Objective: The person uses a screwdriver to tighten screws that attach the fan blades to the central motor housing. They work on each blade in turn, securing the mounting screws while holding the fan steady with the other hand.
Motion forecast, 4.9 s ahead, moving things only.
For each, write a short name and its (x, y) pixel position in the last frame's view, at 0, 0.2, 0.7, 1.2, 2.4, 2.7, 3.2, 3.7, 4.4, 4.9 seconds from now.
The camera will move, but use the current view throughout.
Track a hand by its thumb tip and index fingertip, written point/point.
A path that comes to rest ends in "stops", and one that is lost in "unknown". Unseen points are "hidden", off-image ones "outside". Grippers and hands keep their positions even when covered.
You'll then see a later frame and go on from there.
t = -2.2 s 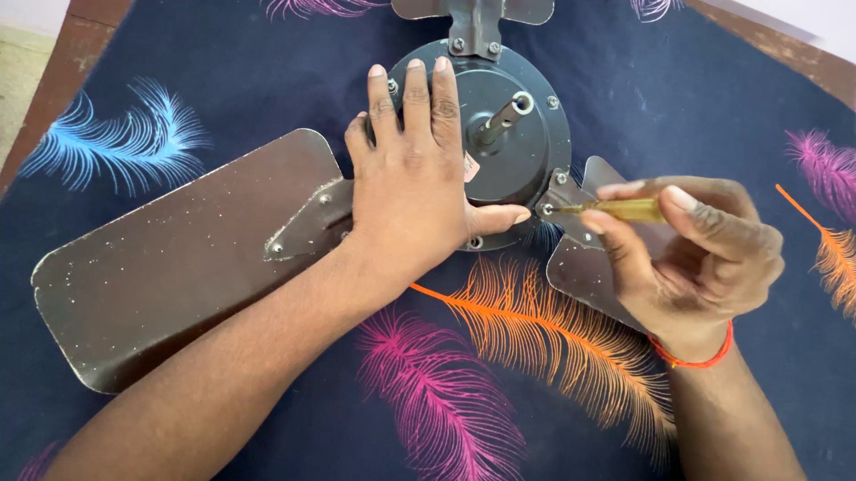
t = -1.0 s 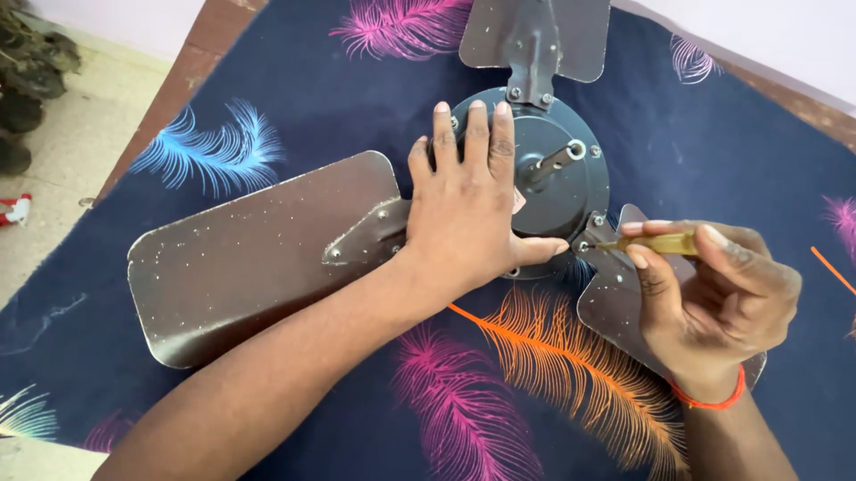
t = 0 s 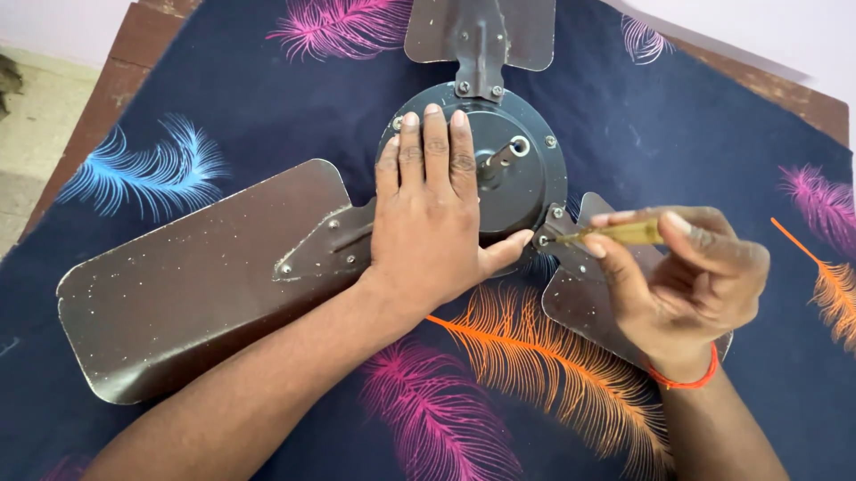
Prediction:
right hand: (596, 237)/(678, 211) (609, 241)/(671, 205) (601, 240)/(670, 207) (592, 242)/(666, 214) (588, 236)/(661, 215) (585, 238)/(667, 219) (575, 229)/(665, 226) (594, 224)/(673, 207) (601, 241)/(659, 213) (601, 236)/(652, 204)

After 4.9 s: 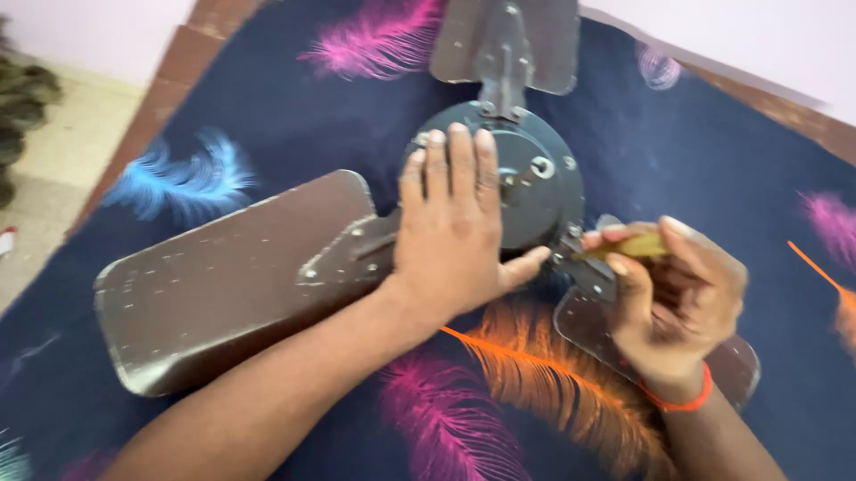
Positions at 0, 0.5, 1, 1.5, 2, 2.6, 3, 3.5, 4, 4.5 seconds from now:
yellow-handled screwdriver: (622, 247) (622, 244) (623, 245) (622, 247) (635, 243) (636, 239) (638, 245) (641, 244) (651, 246) (648, 247)
left hand: (539, 254)/(475, 133) (540, 254)/(482, 132) (541, 253)/(482, 130) (542, 252)/(485, 130) (546, 250)/(487, 131) (534, 239)/(487, 131) (535, 237)/(487, 133) stops
right hand: (619, 253)/(671, 223) (617, 260)/(671, 219) (616, 258)/(670, 219) (614, 255)/(669, 224) (612, 249)/(687, 217) (619, 242)/(686, 214) (604, 240)/(697, 217) (611, 242)/(695, 221) (621, 239)/(711, 221) (615, 239)/(709, 226)

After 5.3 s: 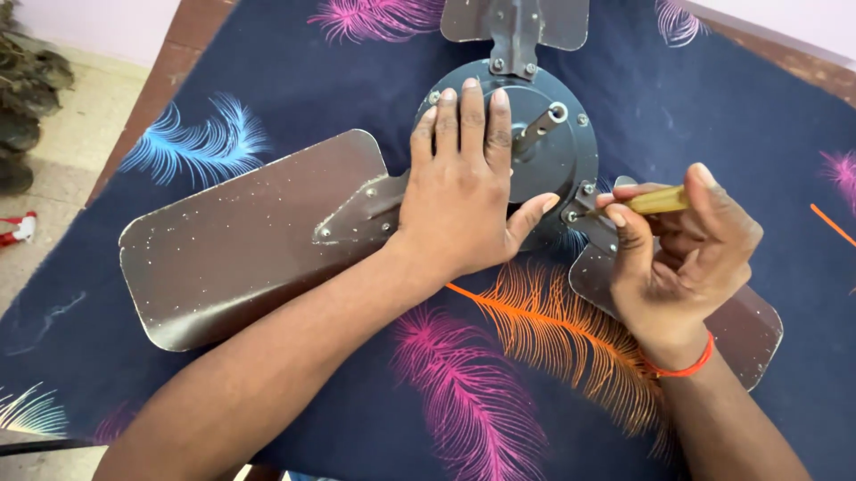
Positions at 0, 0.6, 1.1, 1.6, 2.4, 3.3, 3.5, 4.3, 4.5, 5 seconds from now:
yellow-handled screwdriver: (642, 203) (650, 199) (654, 196) (638, 203) (646, 197) (638, 176) (646, 177) (652, 193) (656, 187) (659, 188)
right hand: (620, 202)/(695, 180) (635, 201)/(707, 171) (628, 191)/(715, 166) (621, 207)/(695, 171) (639, 201)/(700, 168) (625, 182)/(681, 121) (642, 193)/(699, 134) (617, 203)/(715, 155) (640, 198)/(717, 161) (657, 199)/(725, 154)

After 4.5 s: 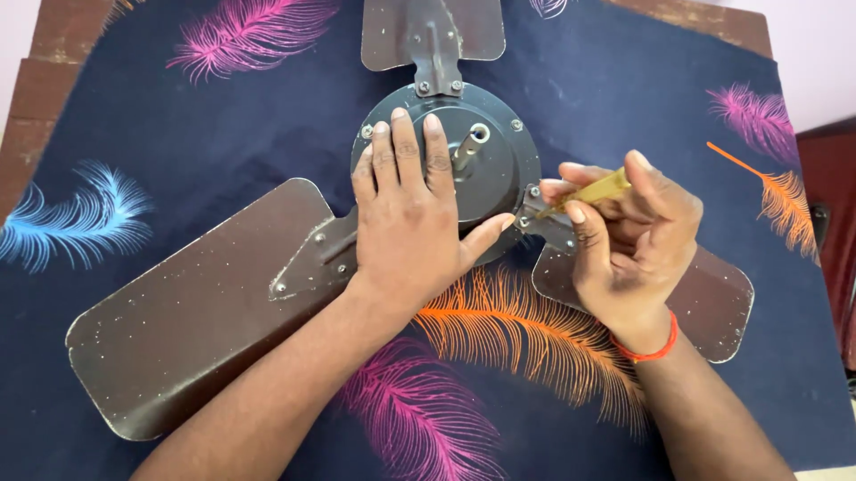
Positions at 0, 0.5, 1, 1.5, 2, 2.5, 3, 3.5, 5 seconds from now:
yellow-handled screwdriver: (588, 194) (591, 196) (587, 194) (579, 202) (599, 186) (588, 196) (591, 192) (586, 194) (608, 153)
left hand: (505, 218)/(425, 119) (506, 220)/(425, 119) (506, 218)/(424, 120) (503, 219)/(423, 118) (507, 219)/(421, 119) (508, 217)/(423, 118) (482, 188)/(425, 119) stops
right hand: (576, 203)/(634, 167) (591, 204)/(640, 161) (582, 200)/(625, 161) (566, 207)/(611, 179) (586, 185)/(641, 149) (582, 199)/(633, 169) (582, 199)/(631, 165) (581, 202)/(627, 169) (596, 150)/(654, 107)

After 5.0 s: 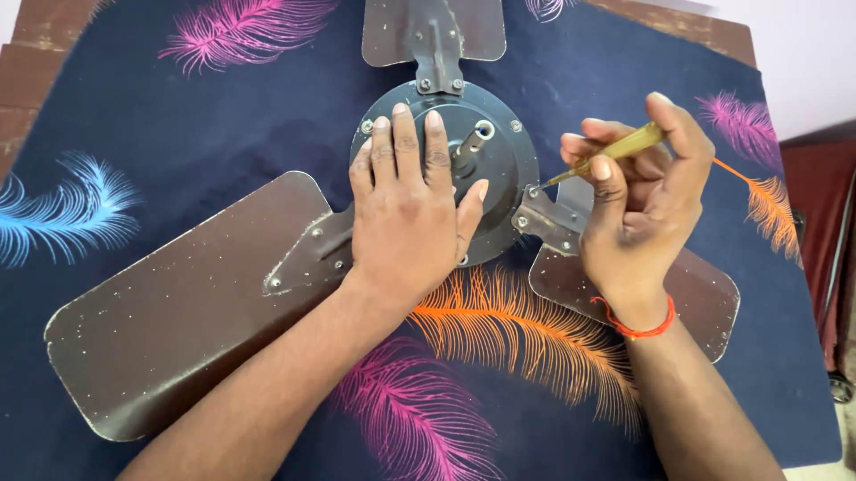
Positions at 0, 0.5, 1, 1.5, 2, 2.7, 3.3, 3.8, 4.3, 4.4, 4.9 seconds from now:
yellow-handled screwdriver: (611, 152) (606, 154) (597, 150) (607, 144) (603, 150) (592, 150) (599, 153) (582, 157) (617, 133) (619, 113) (579, 25)
left hand: (479, 186)/(428, 114) (479, 185)/(427, 113) (486, 185)/(425, 112) (502, 197)/(422, 112) (503, 197)/(422, 111) (503, 197)/(423, 112) (503, 195)/(424, 114) (504, 196)/(426, 112) (503, 211)/(432, 115) (504, 218)/(437, 111) (498, 229)/(430, 114)
right hand: (599, 150)/(658, 108) (582, 146)/(650, 113) (577, 148)/(631, 112) (587, 144)/(659, 109) (587, 150)/(650, 117) (583, 153)/(635, 108) (591, 149)/(645, 118) (570, 150)/(622, 108) (605, 139)/(663, 85) (609, 122)/(668, 67) (565, 35)/outside

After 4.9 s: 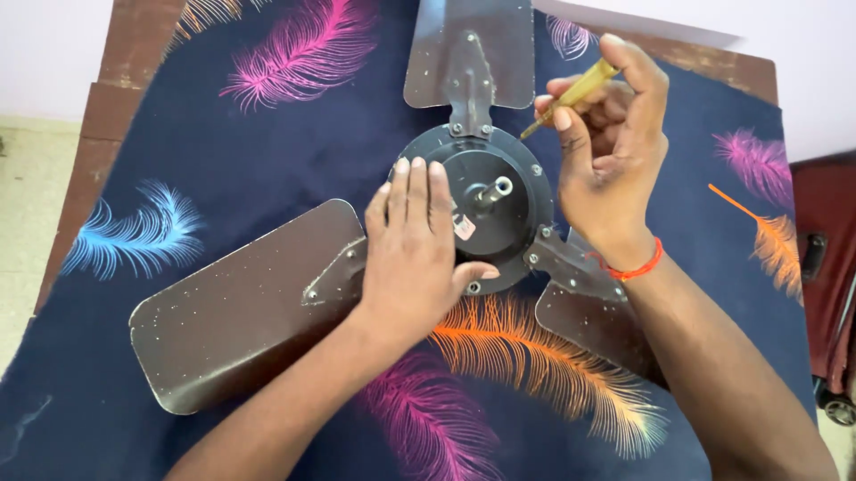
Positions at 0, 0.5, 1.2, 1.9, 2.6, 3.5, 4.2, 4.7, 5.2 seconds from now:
yellow-handled screwdriver: (571, 96) (511, 60) (485, 66) (472, 70) (485, 89) (512, 86) (509, 79) (504, 86) (570, 72)
left hand: (495, 271)/(432, 166) (493, 275)/(437, 169) (485, 259)/(461, 191) (490, 263)/(470, 200) (352, 190)/(329, 207) (355, 200)/(343, 194) stops
right hand: (559, 103)/(610, 53) (497, 71)/(544, 15) (480, 65)/(514, 28) (475, 74)/(495, 42) (497, 84)/(511, 56) (507, 80)/(543, 64) (501, 77)/(535, 66) (502, 70)/(530, 73) (580, 55)/(625, 50)

